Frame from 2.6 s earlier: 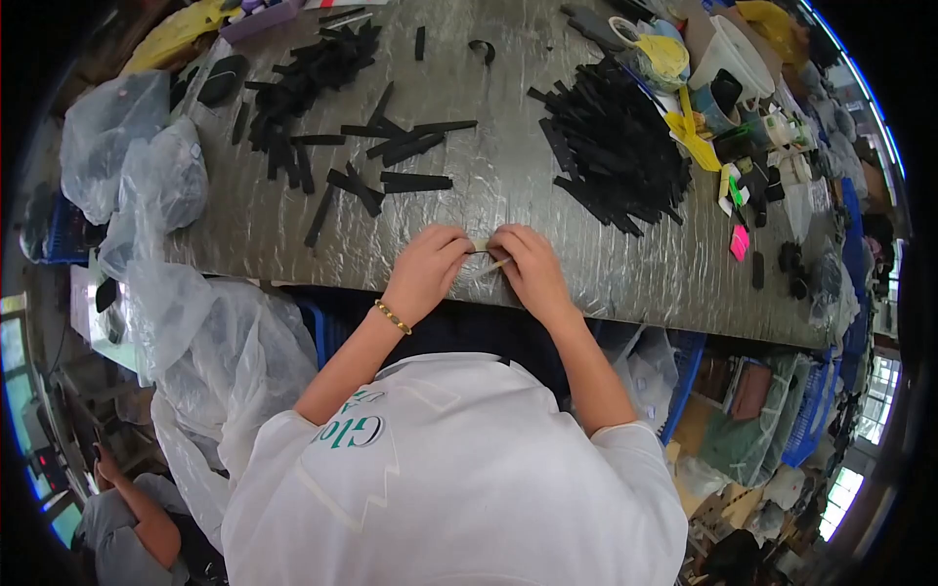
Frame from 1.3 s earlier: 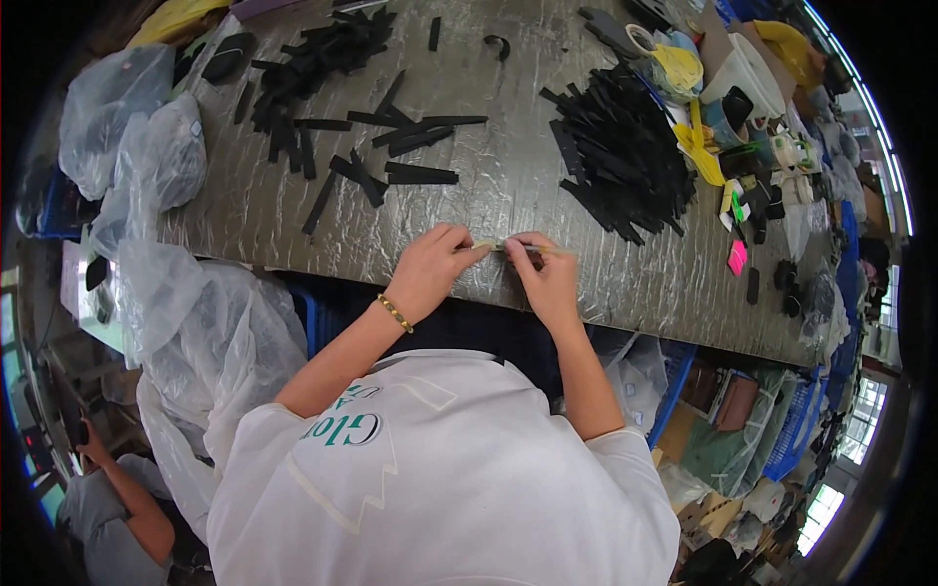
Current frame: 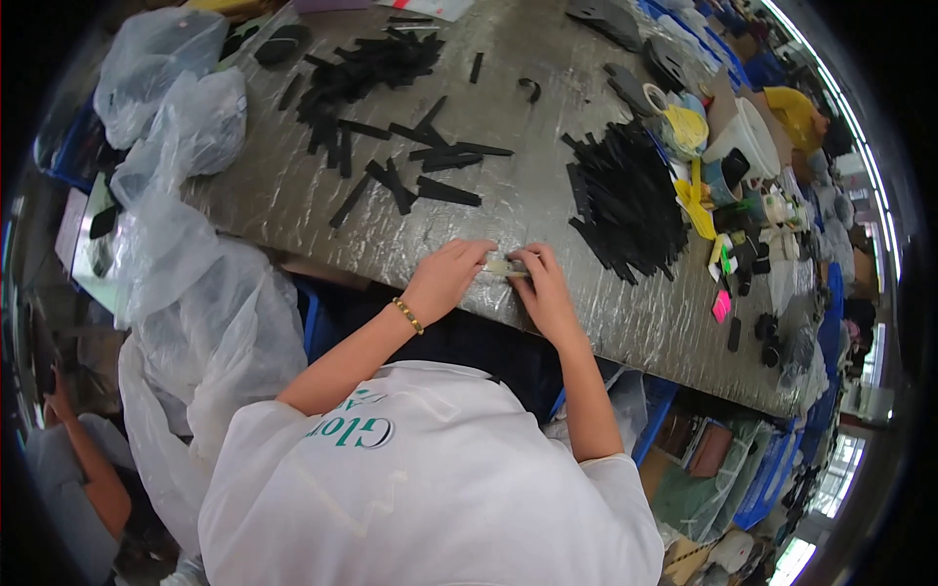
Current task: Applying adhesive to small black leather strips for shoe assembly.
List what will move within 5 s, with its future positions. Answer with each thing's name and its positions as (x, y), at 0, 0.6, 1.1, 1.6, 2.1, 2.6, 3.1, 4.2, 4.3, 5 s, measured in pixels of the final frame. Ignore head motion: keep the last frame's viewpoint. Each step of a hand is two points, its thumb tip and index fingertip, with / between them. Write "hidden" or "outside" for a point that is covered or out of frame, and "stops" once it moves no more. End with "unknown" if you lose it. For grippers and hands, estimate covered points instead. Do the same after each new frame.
pale yellow flat template: (497, 267) (444, 238) (430, 237) (416, 236) (437, 237) (445, 240) (445, 242) (449, 223) (450, 225) (467, 235)
thin silver pen: (516, 274) (437, 226) (354, 181) (411, 167) (468, 187) (513, 205) (467, 188) (495, 248) (496, 249) (506, 260)
black leather strip: (513, 262) (509, 250) (324, 226) (355, 221) (441, 247) hidden hidden hidden hidden hidden
black leather strip: (448, 196) (448, 196) (448, 196) (448, 196) (448, 196) (448, 196) (453, 199) (499, 272) (501, 273) (510, 286)
left hand: (475, 271)/(490, 246) (416, 224)/(425, 188) (304, 219)/(321, 227) (317, 220)/(341, 228) (408, 233)/(420, 242) (432, 248)/(439, 228) (426, 253)/(426, 239) (445, 237)/(434, 233) (443, 237)/(432, 233) (451, 246)/(442, 243)
right hand: (515, 279)/(515, 262) (523, 260)/(526, 248) (338, 229)/(338, 223) (392, 178)/(379, 199) (462, 244)/(459, 248) (504, 215)/(513, 203) (475, 203)/(479, 195) (497, 236)/(495, 229) (497, 237)/(496, 230) (501, 247)/(502, 241)

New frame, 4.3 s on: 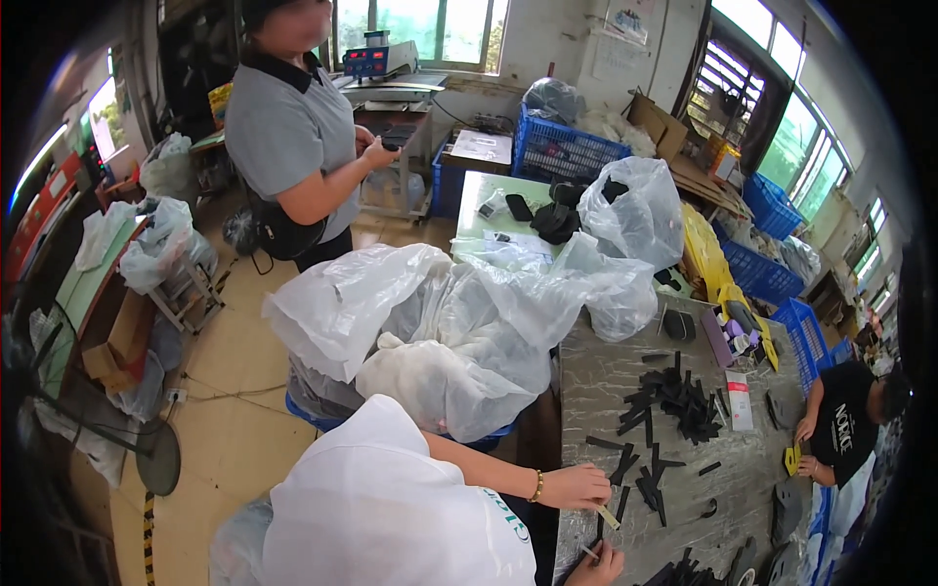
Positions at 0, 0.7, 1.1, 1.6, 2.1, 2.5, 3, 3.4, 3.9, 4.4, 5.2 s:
pale yellow flat template: (605, 514) (601, 528) (601, 498) (604, 495) (606, 500) (605, 514) (586, 532) (582, 545) stops
thin silver pen: (589, 552) (582, 563) (594, 550) (685, 468) (602, 568) (586, 561) (577, 550) (574, 564) (570, 565) (569, 565) (594, 583)
black leather strip: (583, 561) (575, 572) (607, 519) (604, 525) (604, 525) (607, 529) (599, 541) (602, 546) stops
left hand: (594, 514)/(594, 506) (590, 522)/(589, 515) (585, 495)/(588, 489) (588, 489)/(593, 482) (590, 491)/(596, 486) (591, 505)/(596, 501) (573, 526)/(581, 527) (564, 532)/(574, 536) (564, 532)/(579, 539) (563, 533)/(581, 543) (567, 538)/(582, 547)
right hand: (599, 549)/(604, 546) (591, 555)/(597, 553) (604, 539)/(619, 535) (683, 478)/(704, 467) (600, 567)/(609, 566) (587, 556)/(602, 555) (576, 548)/(587, 544) (572, 557)/(585, 558) (572, 557)/(583, 560) (573, 558)/(581, 561) (593, 564)/(586, 563)

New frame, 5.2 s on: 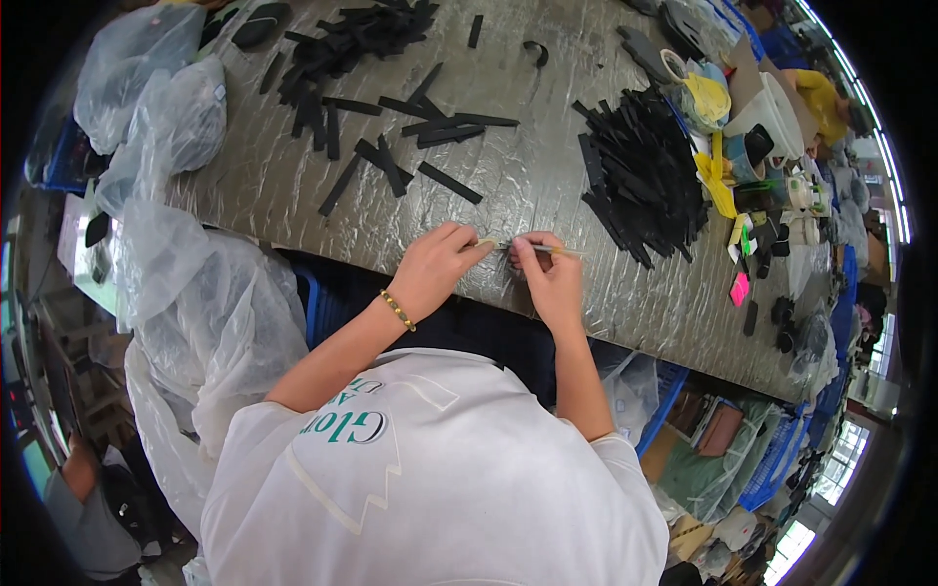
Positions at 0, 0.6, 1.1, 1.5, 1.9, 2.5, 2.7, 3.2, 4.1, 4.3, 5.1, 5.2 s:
pale yellow flat template: (487, 243) (487, 243) (480, 246) (487, 242) (482, 235) (417, 193) (418, 181) (488, 235) (495, 251) stops
thin silver pen: (548, 249) (535, 248) (521, 248) (520, 242) (512, 236) (537, 223) (474, 199) (516, 243) (518, 266) (534, 264) (547, 256) (548, 256)
black leather strip: (501, 245) (499, 246) (483, 254) (493, 234) (479, 247) hidden hidden hidden hidden hidden hidden hidden
black leather strip: (450, 182) (450, 182) (450, 182) (450, 182) (450, 182) (450, 182) (458, 188) (503, 233) (514, 254) stops
left hand: (466, 264)/(488, 248) (468, 263)/(489, 247) (457, 256)/(491, 221) (461, 251)/(489, 218) (464, 250)/(477, 225) (395, 216)/(393, 204) (392, 209)/(390, 196) (464, 253)/(469, 240) (466, 265)/(485, 253) (468, 266)/(492, 254) stops
right hand: (520, 241)/(515, 245) (514, 244)/(514, 246) (491, 246)/(490, 247) (503, 243)/(502, 237) (505, 247)/(508, 232) (527, 232)/(535, 212) (476, 211)/(484, 196) (515, 246)/(520, 221) (512, 268)/(520, 259) (542, 254)/(540, 252) (523, 250)/(522, 252) (525, 249)/(523, 251)

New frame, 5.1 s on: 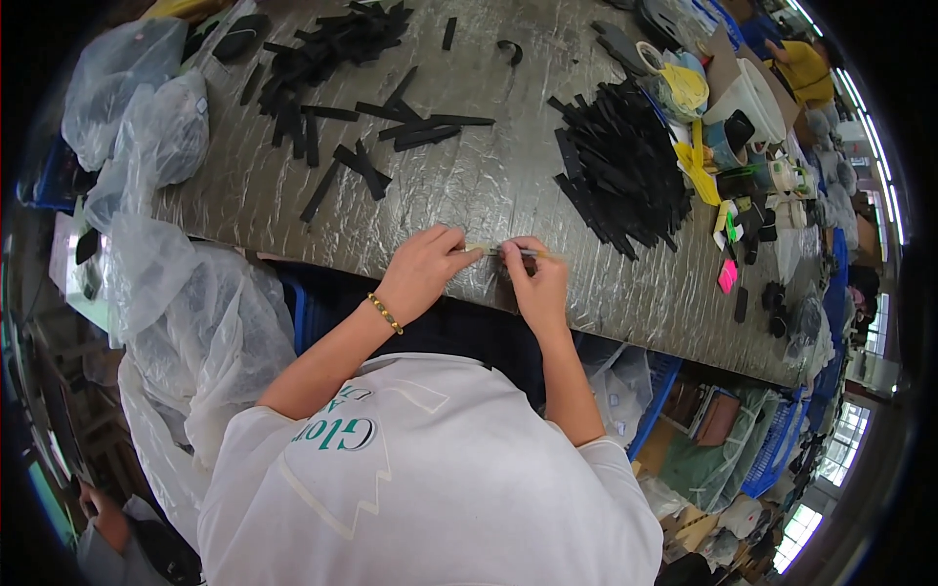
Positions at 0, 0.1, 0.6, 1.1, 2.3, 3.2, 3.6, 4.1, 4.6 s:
pale yellow flat template: (479, 248) (480, 248) (475, 248) (477, 247) (395, 203) (473, 240) stops
thin silver pen: (531, 252) (531, 253) (519, 252) (507, 250) (490, 148) (492, 247) (498, 255) (572, 238) (527, 244)
black leather strip: (462, 120) (462, 120) (462, 120) (462, 120) (478, 128) (492, 239) stops
left hand: (455, 267)/(478, 256) (456, 267)/(478, 255) (453, 258)/(484, 228) (458, 254)/(478, 216) (382, 224)/(376, 211) (451, 253)/(458, 243) (450, 260)/(465, 247) (452, 259)/(477, 247) (453, 259)/(479, 245)
right hand: (506, 247)/(505, 250) (508, 246)/(506, 249) (491, 248)/(490, 251) (492, 251)/(493, 242) (513, 153)/(514, 145) (487, 253)/(493, 236) (492, 259)/(501, 249) (549, 231)/(545, 230) (503, 241)/(503, 243)

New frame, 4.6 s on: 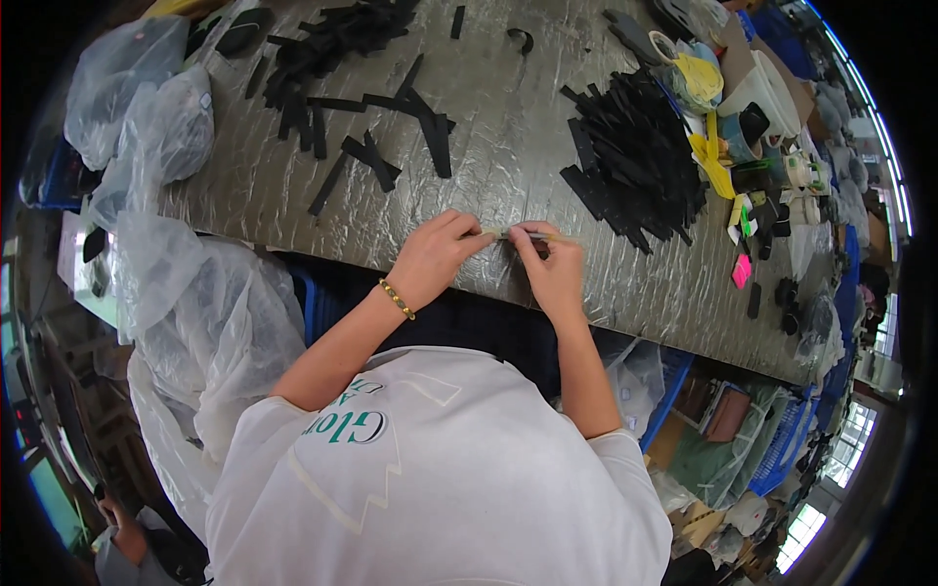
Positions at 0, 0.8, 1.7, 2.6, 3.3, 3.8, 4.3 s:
pale yellow flat template: (491, 233) (482, 232) (473, 220) (407, 183) (497, 243) (502, 246) (505, 244)
thin silver pen: (539, 236) (522, 235) (493, 231) (480, 214) (513, 266) (521, 266) (582, 258)
black leather strip: (504, 236) (485, 241) (469, 236) hidden hidden hidden hidden
black leather strip: hidden hidden hidden (457, 179) (506, 250) (517, 248) (518, 247)
black leather strip: hidden hidden hidden (453, 183) (480, 188) stops
black leather strip: hidden hidden hidden (456, 176) (484, 183) stops
left hand: (465, 251)/(491, 238) (474, 240)/(490, 204) (450, 231)/(449, 219) (390, 210)/(384, 198) (475, 252)/(479, 243) (468, 261)/(488, 249) (478, 265)/(503, 252)
right hand: (515, 233)/(515, 235) (493, 235)/(495, 237) (500, 238)/(501, 215) (487, 202)/(488, 190) (508, 265)/(519, 234) (515, 257)/(526, 252) (563, 242)/(556, 243)

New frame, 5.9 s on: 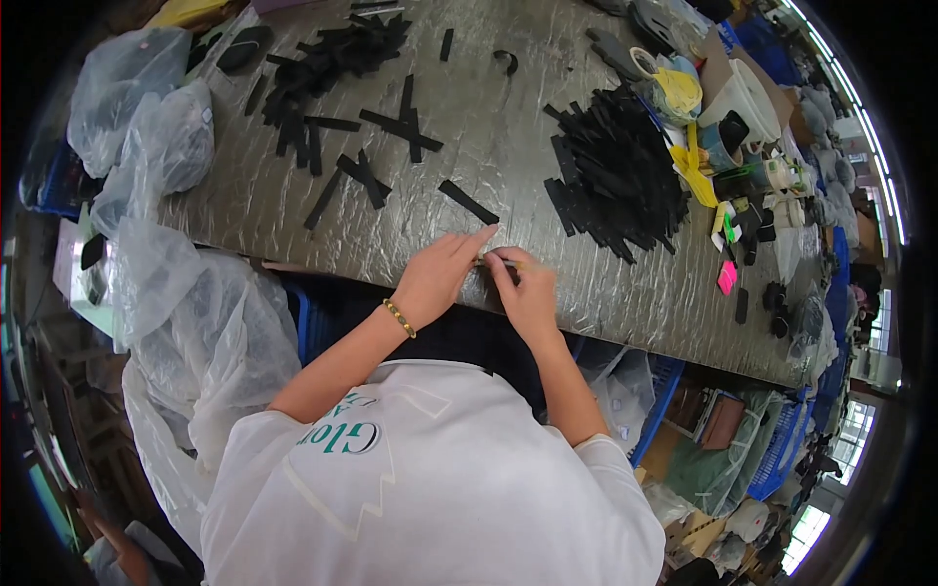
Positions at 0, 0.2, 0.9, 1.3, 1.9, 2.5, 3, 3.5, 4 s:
pale yellow flat template: (479, 262) (491, 258) (432, 228) (425, 216) (433, 214) (474, 262) (481, 273) stops
thin silver pen: (513, 262) (513, 261) (540, 275) (524, 257) (498, 227) (496, 279) (502, 287) (518, 283) (535, 279)
black leather strip: (485, 265) (502, 250) (524, 239) hidden hidden hidden hidden hidden hidden
black leather strip: (467, 204) (467, 204) (467, 204) (473, 207) (459, 241) (492, 267) (500, 272) stops
black leather strip: (471, 199) (471, 199) (471, 199) (470, 200) (461, 233) stops
left hand: (466, 266)/(493, 226) (469, 267)/(492, 230) (413, 243)/(413, 235) (407, 237)/(403, 229) (413, 236)/(410, 228) (456, 284)/(458, 273) (451, 291)/(469, 278) (455, 292)/(486, 279) (458, 292)/(489, 277)
right hand: (492, 261)/(492, 259) (512, 264)/(511, 251) (535, 263)/(543, 249) (483, 224)/(496, 213) (489, 253)/(496, 236) (495, 281)/(497, 259) (493, 290)/(505, 279) (538, 269)/(535, 266) (509, 274)/(509, 275)

